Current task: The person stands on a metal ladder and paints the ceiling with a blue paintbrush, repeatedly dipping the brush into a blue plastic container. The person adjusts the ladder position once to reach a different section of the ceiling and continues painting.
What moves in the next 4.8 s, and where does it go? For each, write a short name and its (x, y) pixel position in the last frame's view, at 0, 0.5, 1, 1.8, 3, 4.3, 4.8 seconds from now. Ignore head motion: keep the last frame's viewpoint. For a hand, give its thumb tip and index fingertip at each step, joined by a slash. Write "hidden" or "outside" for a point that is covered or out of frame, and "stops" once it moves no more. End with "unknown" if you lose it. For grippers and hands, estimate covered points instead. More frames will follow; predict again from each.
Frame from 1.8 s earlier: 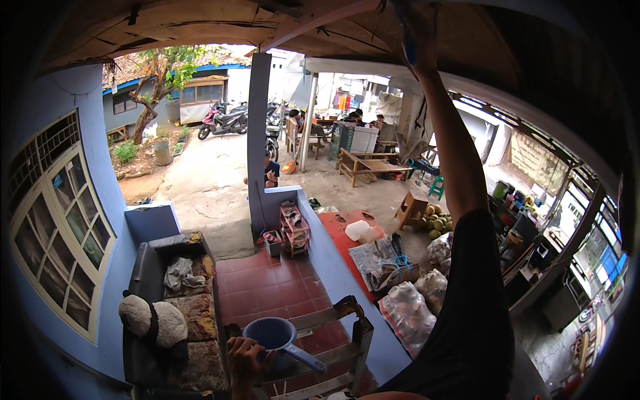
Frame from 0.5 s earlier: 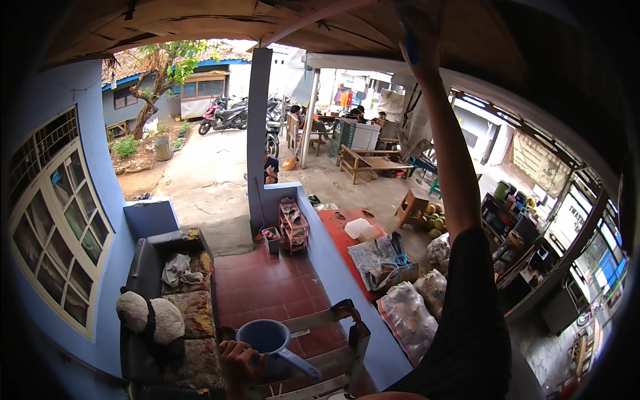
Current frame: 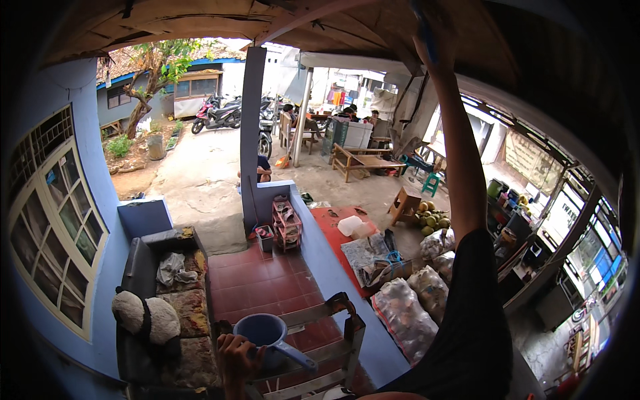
blue-handled paintbrush: (425, 30) (424, 21) (450, 29) (441, 31) (363, 21) (367, 32) (362, 29)
left hand: (264, 349)/(250, 348) (265, 348)/(251, 348) (267, 346)/(254, 348) (262, 345)/(252, 349) (255, 349)/(241, 342) (252, 346)/(239, 341) (251, 346)/(238, 342)
right hand: (422, 15)/outside (417, 9)/(416, 1) (437, 19)/(438, 5) (435, 28)/(442, 11) (364, 20)/(368, 7) (363, 26)/(376, 18) (352, 18)/(361, 9)

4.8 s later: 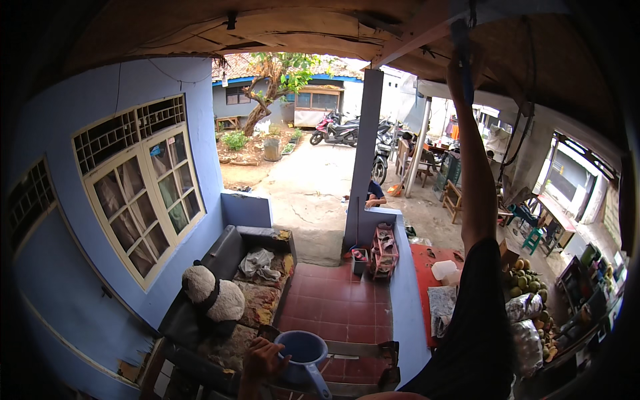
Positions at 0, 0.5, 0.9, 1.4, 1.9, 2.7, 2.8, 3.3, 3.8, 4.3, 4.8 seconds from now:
blue-handled paintbrush: (464, 60) (474, 76) (473, 63) (468, 49) (457, 71) (396, 276) (389, 302) (336, 365) (336, 371) (358, 372) (462, 385)
blue plastic paint dipper: (300, 352) (298, 352) (299, 352) (297, 352) (294, 353) (300, 352) (299, 352) (294, 348) (300, 350) (325, 330) (452, 329)
left hand: (288, 357)/(279, 349) (286, 358)/(276, 350) (287, 357)/(278, 349) (287, 356)/(278, 348) (285, 358)/(276, 349) (289, 355)/(286, 350) (287, 354)/(286, 349) (281, 352)/(283, 349) (282, 355)/(284, 350) (269, 344)/(262, 330) (259, 348)/(263, 333)
right hand: (453, 48)/(459, 38) (465, 56)/(472, 52) (454, 48)/(460, 43) (453, 37)/(461, 33) (446, 57)/(446, 44) (402, 277)/(404, 260) (392, 301)/(395, 285) (337, 359)/(339, 357) (338, 367)/(338, 364) (356, 375)/(352, 367) (459, 389)/(475, 366)

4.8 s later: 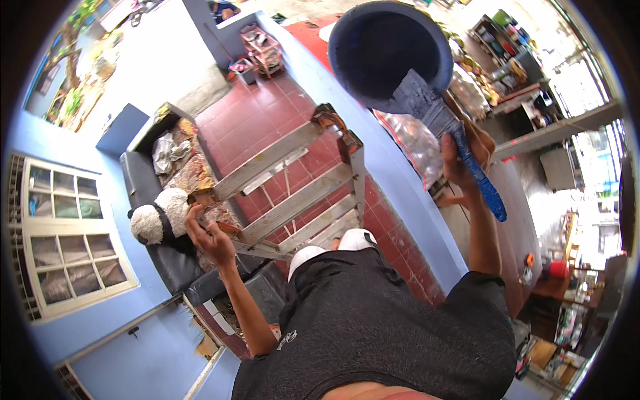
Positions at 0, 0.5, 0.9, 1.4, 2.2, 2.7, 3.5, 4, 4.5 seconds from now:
blue-handled paintbrush: (447, 128) (486, 170) (493, 172) (486, 183) (470, 208) (457, 211) (416, 246) (416, 216) (426, 176)
blue plastic paint dipper: (388, 57) (461, 119) (473, 137) (465, 180) (454, 245) (426, 253) (378, 210) (390, 156) (410, 108)
left hand: (210, 224)/(199, 207) (206, 224)/(197, 204) (206, 222)/(201, 203) (208, 223)/(200, 203) (206, 225)/(198, 205) (201, 225)/(195, 207) (196, 226)/(189, 206) (192, 224)/(182, 204) (193, 223)/(183, 203)
right hand: (446, 134)/(449, 98) (486, 175)/(485, 141) (491, 177)/(489, 149) (480, 187)/(481, 173) (467, 212)/(476, 223) (453, 207)/(453, 223) (426, 243)/(405, 242) (426, 221)/(406, 202) (436, 188)/(409, 158)

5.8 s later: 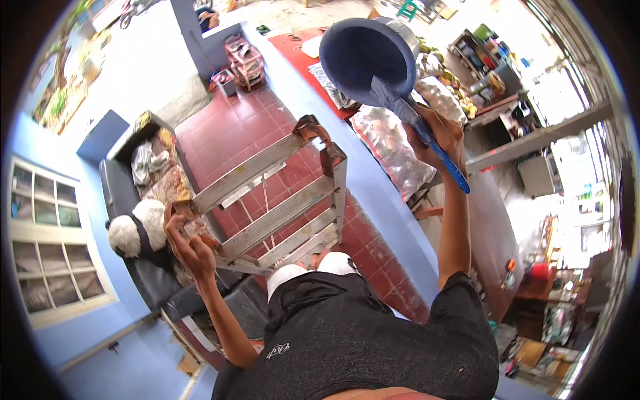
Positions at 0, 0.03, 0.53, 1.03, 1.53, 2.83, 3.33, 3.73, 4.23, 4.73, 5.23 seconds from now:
blue-handled paintbrush: (414, 122) (410, 119) (362, 43) (341, 19) (338, 15) (263, 193) (305, 64) (287, 80) (293, 75) (351, 159) (383, 214)
blue plastic paint dipper: (368, 60) (356, 61) (246, 19) outside outside (217, 208) (264, 78) (254, 101) (264, 95) (328, 91) (379, 216)
left hand: (191, 241)/(180, 219) (192, 240)/(181, 219) (194, 227)/(188, 215) (194, 225)/(191, 211) (198, 230)/(190, 212) (205, 250)/(179, 226) (217, 251)/(200, 244) (204, 262)/(201, 242) (178, 282)/(178, 244) (189, 252)/(185, 224) (244, 262)/(224, 259)
right hand: (407, 125)/(413, 108) (403, 123)/(407, 106) (364, 51)/(358, 25) (342, 23)/outside (338, 18)/outside (264, 188)/(259, 201) (306, 59)/(298, 72) (294, 76)/(291, 84) (317, 74)/(314, 83) (347, 92)/(343, 101) (383, 211)/(377, 216)

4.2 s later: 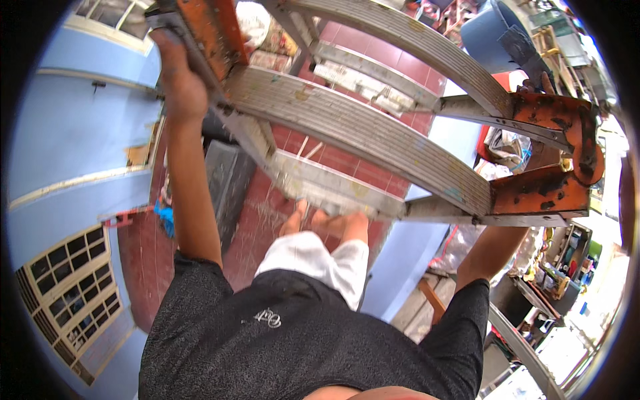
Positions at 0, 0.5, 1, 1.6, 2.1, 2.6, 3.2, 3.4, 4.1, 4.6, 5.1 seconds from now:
blue-handled paintbrush: (533, 68) (464, 193) (404, 260) (254, 251) (202, 160) (206, 127) (218, 108) (223, 92) (203, 120) stops
blue plastic paint dipper: (495, 38) (545, 123) (411, 256) (259, 231) (201, 142) (204, 115) stops
left hand: (135, 54)/(209, 16) outside (257, 132)/(239, 99) (234, 238)/(235, 234) (208, 219)/(209, 216) (237, 234)/(239, 233) (206, 178)/(206, 178) (205, 160)/(205, 160) (221, 138)/(216, 141) (218, 138)/(210, 144) (230, 183)/(231, 189)
right hand: (548, 100)/(536, 100) (543, 147)/(530, 147) (415, 254)/(406, 251) (264, 243)/(263, 244) (210, 154)/(212, 154) (215, 127)/(218, 129) (226, 107)/(228, 106) (234, 92)/(235, 92) (215, 122)/(217, 123) (225, 108)/(227, 116) (277, 109)/(281, 111)

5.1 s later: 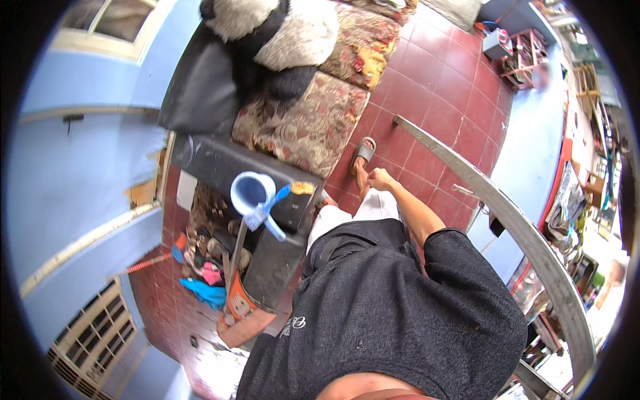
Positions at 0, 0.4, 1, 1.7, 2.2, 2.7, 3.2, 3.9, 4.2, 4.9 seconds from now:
metal folding ladder: (505, 220) (505, 220) (505, 220) (505, 220) (505, 220) (505, 220) (505, 220) (533, 151) (532, 144) (578, 174)
left hand: (294, 273)/(294, 278) (257, 225)/(256, 230) (319, 88)/(311, 91) (489, 111)/(483, 109) (534, 250)/(521, 255) (517, 266)/(502, 262) (533, 243)/(517, 233) (559, 195)/(543, 197) (555, 188)/(539, 191) (545, 117)/(552, 132)
right hand: (365, 182)/(367, 182) (381, 140)/(384, 140) (429, 143)/(429, 147) (476, 140)/(471, 144) (465, 197)/(446, 209) (431, 208)/(414, 213) (428, 169)/(410, 179) (488, 100)/(473, 113) (490, 84)/(475, 96) (514, 92)/(505, 103)

